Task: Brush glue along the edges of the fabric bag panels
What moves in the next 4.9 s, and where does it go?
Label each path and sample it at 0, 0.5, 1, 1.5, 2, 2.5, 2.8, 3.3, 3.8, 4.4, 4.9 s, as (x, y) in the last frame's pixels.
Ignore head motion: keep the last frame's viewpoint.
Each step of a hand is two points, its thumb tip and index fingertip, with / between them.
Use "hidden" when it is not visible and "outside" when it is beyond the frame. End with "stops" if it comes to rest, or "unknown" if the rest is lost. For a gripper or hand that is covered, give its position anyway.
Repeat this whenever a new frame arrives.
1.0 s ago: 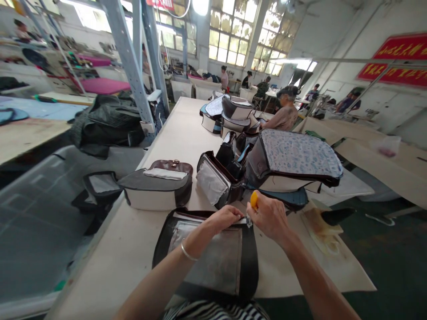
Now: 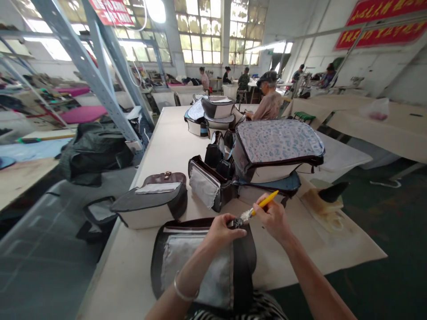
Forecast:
yellow-handled glue brush: (259, 206) (257, 206) (257, 208) (260, 212) (323, 215) (274, 217) (267, 220) (263, 226) (285, 225) (255, 229) (249, 239)
black bag with blue patterned panel: (204, 264) (205, 265) (205, 266) (209, 266) (248, 271) (223, 270) (222, 270) (217, 275) (215, 274) (204, 270) (218, 254)
left hand: (247, 233)/(240, 225) (247, 236)/(238, 227) (247, 237)/(239, 228) (249, 238)/(241, 229) (233, 232)/(233, 219) (207, 222)/(207, 215) (201, 222)/(204, 215) (196, 224)/(199, 216) (184, 231)/(188, 220) (170, 236)/(177, 227) (211, 239)/(210, 230)
right hand: (254, 205)/(257, 209) (254, 204)/(257, 208) (254, 206)/(256, 209) (258, 212)/(259, 215) (309, 209)/(308, 212) (263, 214)/(263, 214) (254, 215)/(256, 216) (247, 223)/(249, 223) (274, 219)/(276, 218) (246, 233)/(245, 230) (245, 242)/(243, 250)

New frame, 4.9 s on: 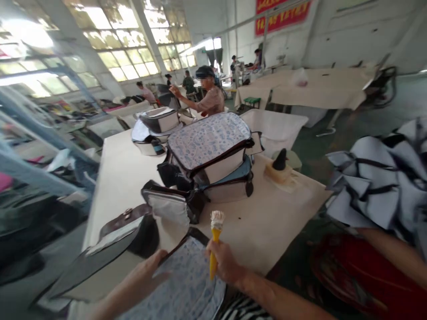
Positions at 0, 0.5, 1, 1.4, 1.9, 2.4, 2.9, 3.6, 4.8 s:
yellow-handled glue brush: (215, 244) (246, 243) (240, 223) (222, 219) (224, 217) (247, 214) (236, 216) (241, 210) (176, 248)
black bag with blue patterned panel: (183, 280) (210, 263) (191, 290) (188, 293) (190, 287) (192, 289) (192, 301) (186, 298) hidden
left hand: (172, 269)/(173, 257) (221, 229)/(221, 229) (214, 233)/(219, 231) (212, 234)/(217, 233) (210, 230)/(214, 230) (224, 233)/(222, 234) (224, 244)/(221, 236) (216, 247)/(213, 239) unknown
right hand: (210, 251)/(212, 258) (235, 248)/(241, 252) (230, 225)/(232, 223) (217, 219)/(222, 223) (219, 216)/(223, 219) (241, 213)/(241, 215) (231, 212)/(234, 215) (234, 208)/(236, 211) (165, 256)/(162, 256)

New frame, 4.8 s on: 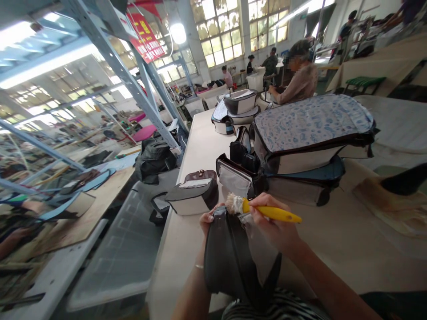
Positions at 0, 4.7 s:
yellow-handled glue brush: (263, 211) (316, 270)
right hand: (253, 212)/(251, 211) (299, 265)/(300, 271)

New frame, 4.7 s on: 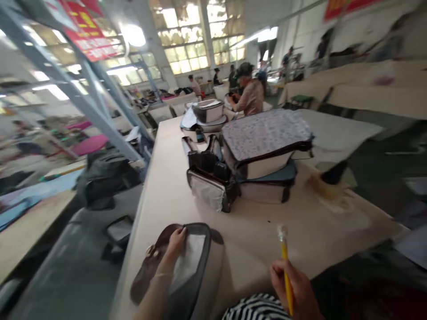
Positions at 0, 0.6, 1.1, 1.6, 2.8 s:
yellow-handled glue brush: (286, 269) (302, 253) (320, 233) (329, 232) (280, 217)
grey bag with brown leather flap: hidden hidden hidden (265, 266) (230, 297)

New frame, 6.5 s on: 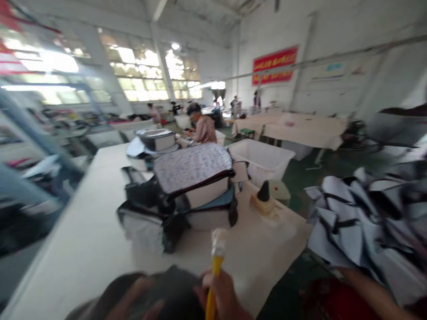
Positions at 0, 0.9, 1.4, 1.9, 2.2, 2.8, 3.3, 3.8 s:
yellow-handled glue brush: (215, 274) (98, 311) (79, 314) (91, 282) (124, 251) (161, 253) (151, 268) (194, 240)
grey bag with brown leather flap: (150, 298) outside outside outside outside outside outside outside
left hand: (175, 263)/(168, 260) (117, 314)/(122, 280) (112, 310)/(117, 270) (115, 309)/(109, 258) (128, 309)/(121, 261) (153, 285)/(147, 267) (158, 284)/(152, 257) (162, 278)/(159, 268)
right hand: (208, 277)/(208, 275) (87, 315)/(89, 306) (73, 312)/(55, 318) (79, 288)/(82, 286) (105, 261)/(120, 257) (146, 252)/(151, 255) (141, 269)/(143, 271) (182, 238)/(181, 240)

